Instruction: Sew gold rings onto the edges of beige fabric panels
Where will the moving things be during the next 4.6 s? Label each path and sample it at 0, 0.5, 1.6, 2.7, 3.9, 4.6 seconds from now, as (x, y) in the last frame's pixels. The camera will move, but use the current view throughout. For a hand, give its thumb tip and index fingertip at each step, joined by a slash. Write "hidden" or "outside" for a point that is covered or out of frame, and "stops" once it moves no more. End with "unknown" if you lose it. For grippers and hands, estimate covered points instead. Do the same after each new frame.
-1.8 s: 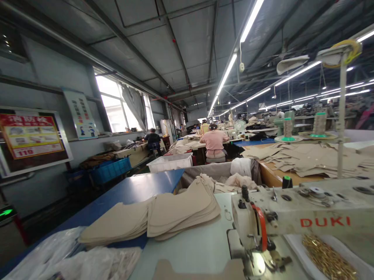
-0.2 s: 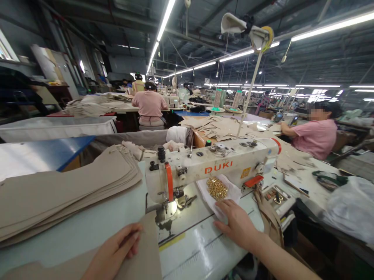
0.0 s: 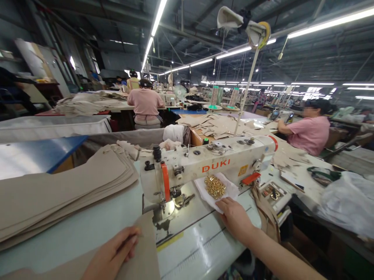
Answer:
beige fabric panel: (99, 266) (99, 265) (82, 272) outside stops
gold ring with fabric loop: hidden hidden hidden (149, 254) (145, 269) outside
left hand: (137, 238)/(139, 239) (139, 237)/(140, 237) (137, 246)/(141, 245) (143, 262)/(145, 269) (144, 266)/(141, 272) outside

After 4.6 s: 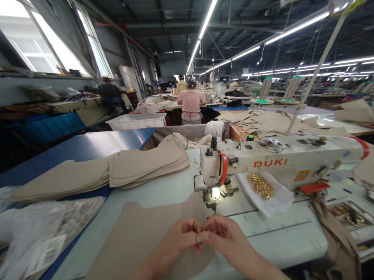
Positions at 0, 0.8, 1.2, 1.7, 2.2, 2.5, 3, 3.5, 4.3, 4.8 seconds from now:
beige fabric panel: (149, 240) (149, 240) (149, 240) (149, 240) (149, 240) (149, 240) (155, 237) (155, 241) (158, 245) (159, 244)
gold ring with fabric loop: (199, 238) (202, 235) (205, 236) (206, 233) (205, 232) (205, 231) (207, 215) (200, 205) (206, 203) (207, 209)
left hand: (203, 240)/(200, 238) (201, 240)/(198, 237) (203, 239)/(201, 237) (203, 237)/(205, 242) (203, 235)/(205, 244) (203, 235)/(206, 241) (197, 208)/(201, 200) (198, 211)/(201, 204) (202, 206)/(206, 211) (203, 205)/(206, 211)
right hand: (201, 238)/(203, 236) (211, 238)/(211, 242) (212, 240)/(211, 241) (210, 235)/(212, 234) (211, 236)/(207, 239) (213, 235)/(207, 241) (211, 215)/(213, 219) (206, 210)/(205, 210) (212, 207)/(210, 210) (213, 235)/(211, 232)

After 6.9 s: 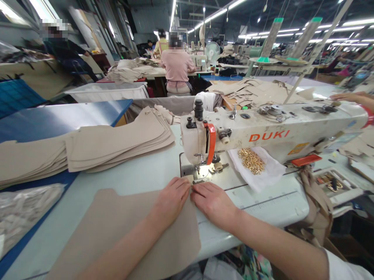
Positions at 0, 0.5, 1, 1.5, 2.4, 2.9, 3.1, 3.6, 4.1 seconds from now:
beige fabric panel: (133, 232) (131, 232) (138, 223) (149, 206) (150, 209) (146, 211) (144, 207) (148, 203) (147, 205)
left hand: (190, 186)/(193, 190) (189, 188)/(194, 189) (194, 183)/(198, 185) (199, 173)/(201, 175) (197, 171)/(200, 174) (195, 179)/(198, 173) (194, 182)/(199, 174) (193, 180)/(199, 175) (196, 177)/(199, 172)
right hand: (193, 202)/(192, 199) (191, 199)/(192, 198) (195, 193)/(196, 193) (201, 181)/(200, 183) (201, 180)/(200, 181) (200, 189)/(198, 187) (199, 188)/(198, 187) (198, 185)/(197, 186) (199, 184)/(199, 186)

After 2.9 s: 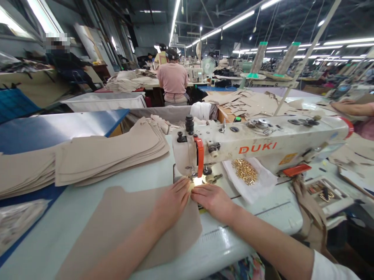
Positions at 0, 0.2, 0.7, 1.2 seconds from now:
beige fabric panel: (136, 229) (134, 223) (138, 219) (137, 222)

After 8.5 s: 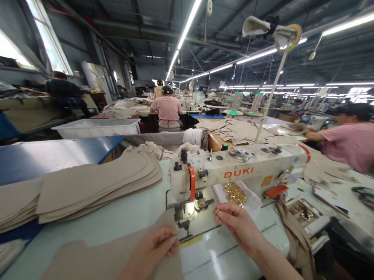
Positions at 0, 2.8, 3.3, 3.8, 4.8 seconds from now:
beige fabric panel: (114, 258) (114, 258) (114, 258) (114, 258) outside
gold ring with fabric loop: (216, 213) (170, 271) (167, 276) (167, 278) (178, 260)
left hand: (179, 238)/(179, 241) (166, 274)/(164, 277) outside (166, 279)/outside (164, 237)/(168, 228)
right hand: (218, 213)/(216, 209) outside/(171, 275) outside (170, 278)/outside (185, 262)/(188, 268)

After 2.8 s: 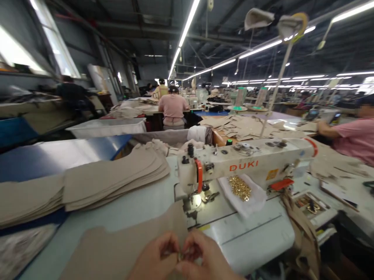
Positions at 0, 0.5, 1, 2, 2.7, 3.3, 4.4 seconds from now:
beige fabric panel: (126, 250) (126, 250) (126, 250) (117, 274) (132, 272) (133, 273) (135, 270)
gold ring with fabric loop: (181, 255) (179, 258) (178, 260) (187, 245) (182, 221) (186, 218) hidden
left hand: (177, 258)/(175, 260) (173, 265)/(172, 267) (178, 261)/(177, 263) (173, 226)/(177, 218) (179, 230)/(184, 222) (183, 221)/(187, 227) (185, 220)/(187, 227)
right hand: (174, 274)/(181, 258) (185, 262)/(186, 267) (181, 260)/(189, 263) (194, 247)/(197, 253) (188, 224)/(188, 225) (190, 222)/(189, 227) (190, 237)/(187, 233)

